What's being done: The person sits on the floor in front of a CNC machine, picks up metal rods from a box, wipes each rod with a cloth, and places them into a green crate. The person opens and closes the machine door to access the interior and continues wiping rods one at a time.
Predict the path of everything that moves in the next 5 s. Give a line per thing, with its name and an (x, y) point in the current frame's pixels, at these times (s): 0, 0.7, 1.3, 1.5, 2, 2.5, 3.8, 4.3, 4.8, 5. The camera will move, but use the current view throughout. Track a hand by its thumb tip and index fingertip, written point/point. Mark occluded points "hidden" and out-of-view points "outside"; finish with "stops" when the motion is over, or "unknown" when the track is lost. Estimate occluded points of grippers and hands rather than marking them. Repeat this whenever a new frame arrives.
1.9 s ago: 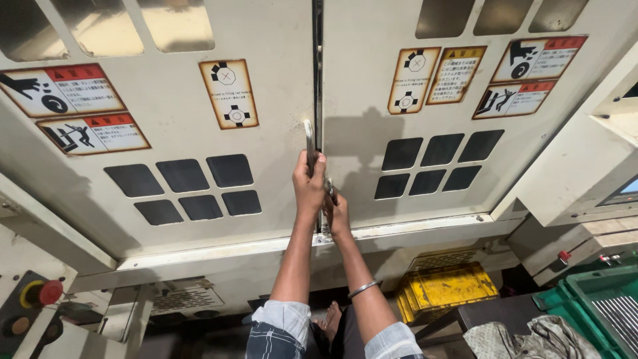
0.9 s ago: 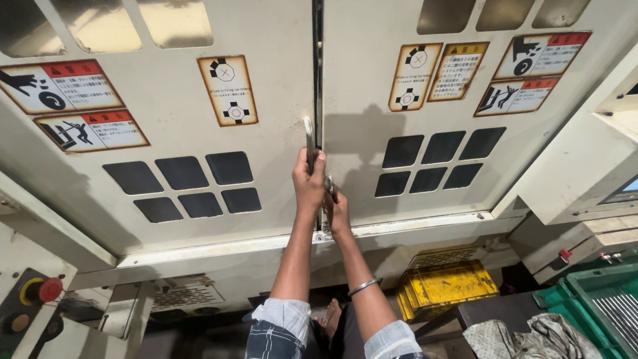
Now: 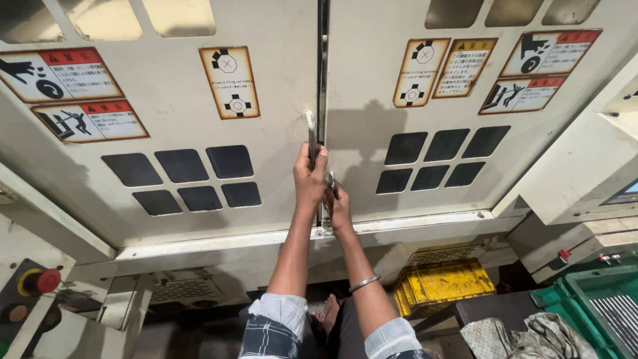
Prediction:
cream sliding machine door with long handle: (179, 117) (180, 121) (174, 135) (173, 151) (177, 160) (156, 167) hidden hidden (176, 206) (152, 195)
cream sliding machine door with short handle: (447, 104) (446, 104) (446, 118) (457, 126) (463, 133) (464, 139) (442, 173) (435, 174) (458, 184) (451, 174)
left hand: (324, 150)/(323, 154) (321, 150)/(320, 154) (311, 152)/(310, 155) (301, 155)/(296, 158) (301, 154)/(298, 158) (267, 155)/(266, 159) unknown
right hand: (326, 185)/(321, 186) (328, 187)/(326, 186) (345, 186)/(348, 195) (365, 183)/(368, 192) (374, 182)/(374, 189) (382, 179)/(387, 189) (420, 174)/(422, 184) (404, 176)/(407, 186) (435, 174)/(437, 185) (420, 177)/(423, 187)

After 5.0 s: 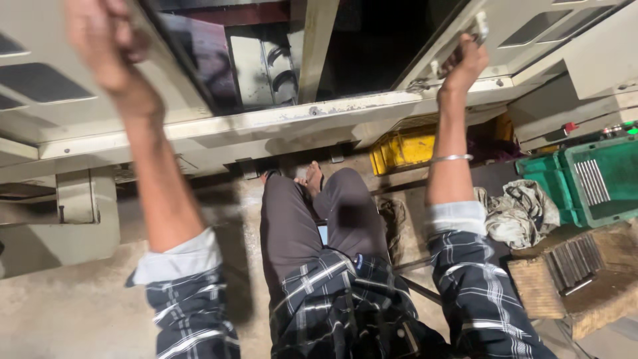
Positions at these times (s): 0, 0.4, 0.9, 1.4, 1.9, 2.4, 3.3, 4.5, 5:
cream sliding machine door with long handle: (65, 75) (136, 85) (156, 74) (139, 57) (138, 39) (120, 34) (115, 46) outside outside
cream sliding machine door with short handle: (513, 30) (471, 38) (458, 24) (483, 7) (535, 5) (535, 1) (510, 18) (489, 10) outside
left hand: (82, 3)/(122, 18) (280, 21)/(289, 33) (330, 10)/(344, 25) (324, 22)/outside (326, 17)/outside outside outside (325, 40)/outside (328, 45)/(331, 7)
right hand: (467, 31)/(466, 48) (390, 48)/(395, 64) (366, 56)/(367, 70) (424, 49)/(416, 62) (453, 46)/(454, 62) (442, 41)/(443, 57) (429, 43)/(430, 60) (405, 65)/(399, 85) (405, 66)/(400, 84)

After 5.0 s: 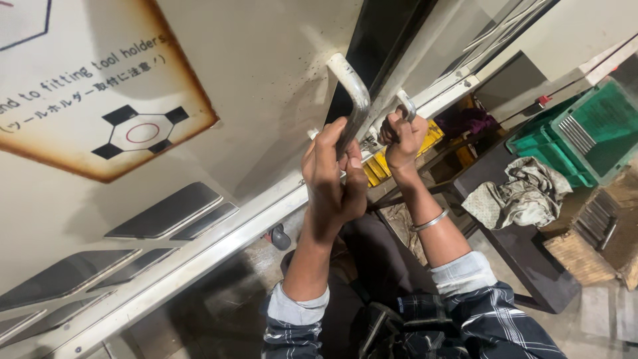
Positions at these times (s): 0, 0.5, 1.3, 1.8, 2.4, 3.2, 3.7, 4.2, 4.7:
cream sliding machine door with long handle: (159, 165) (157, 168) (162, 164) (162, 169) (153, 163) (126, 158) (110, 160) (113, 157) (108, 160)
cream sliding machine door with short handle: (474, 35) (474, 31) (473, 29) (473, 25) (481, 23) outside outside stops
left hand: (353, 154)/(345, 121) (354, 151)/(346, 118) (356, 151)/(349, 116) (354, 151)/(347, 114) (354, 150)/(349, 110) (358, 148)/(350, 105) (361, 144)/(350, 102) stops
right hand: (397, 115)/(397, 131) (398, 115)/(398, 133) (398, 115)/(397, 131) (396, 114)/(396, 129) (384, 124)/(384, 139) (383, 121)/(383, 135) (383, 117)/(382, 133) (378, 122)/(377, 134) (377, 123)/(376, 136)

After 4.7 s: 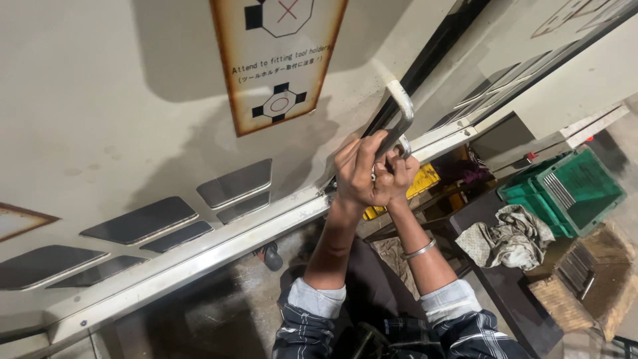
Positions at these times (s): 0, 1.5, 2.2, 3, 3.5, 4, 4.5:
cream sliding machine door with long handle: (179, 145) (188, 134) (192, 129) (194, 124) (191, 125) (186, 124) (186, 129)
cream sliding machine door with short handle: (503, 60) (513, 48) (509, 50) (510, 50) (509, 50) (508, 51) (496, 55)

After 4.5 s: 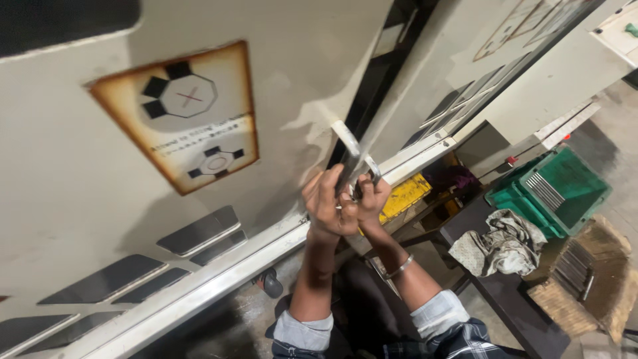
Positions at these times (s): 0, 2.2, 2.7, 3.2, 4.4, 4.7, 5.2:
cream sliding machine door with short handle: (459, 70) (449, 123) stops
dirty white cloth: (498, 245) (498, 245) (498, 245) (498, 245) (506, 253) (513, 261) (519, 269)
right hand: (362, 179)/(356, 185) (540, 281)/(550, 264) (535, 275)/(550, 257) (535, 263)/(551, 252) (549, 267)/(570, 258) (574, 263)/(599, 254) (572, 276)/(565, 256)

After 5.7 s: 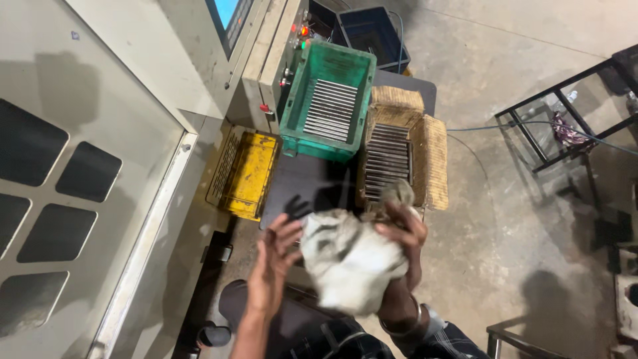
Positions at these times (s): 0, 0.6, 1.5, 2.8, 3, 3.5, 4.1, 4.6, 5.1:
dirty white cloth: (351, 257) (304, 250) (327, 263) (327, 189) stops
left hand: (264, 239)/(288, 217) (291, 241)/(299, 233) (325, 268)/(312, 238) (284, 277)/(280, 272) (291, 271)/(288, 267) (319, 255)/(302, 229) (281, 205)/(320, 177) (263, 206)/(299, 190) (269, 209)/(303, 196)
right hand: (388, 268)/(381, 218) (292, 294)/(300, 250) (319, 278)/(318, 245) (388, 156)/(403, 132) (374, 164)/(383, 145) (363, 165)/(383, 147) stops

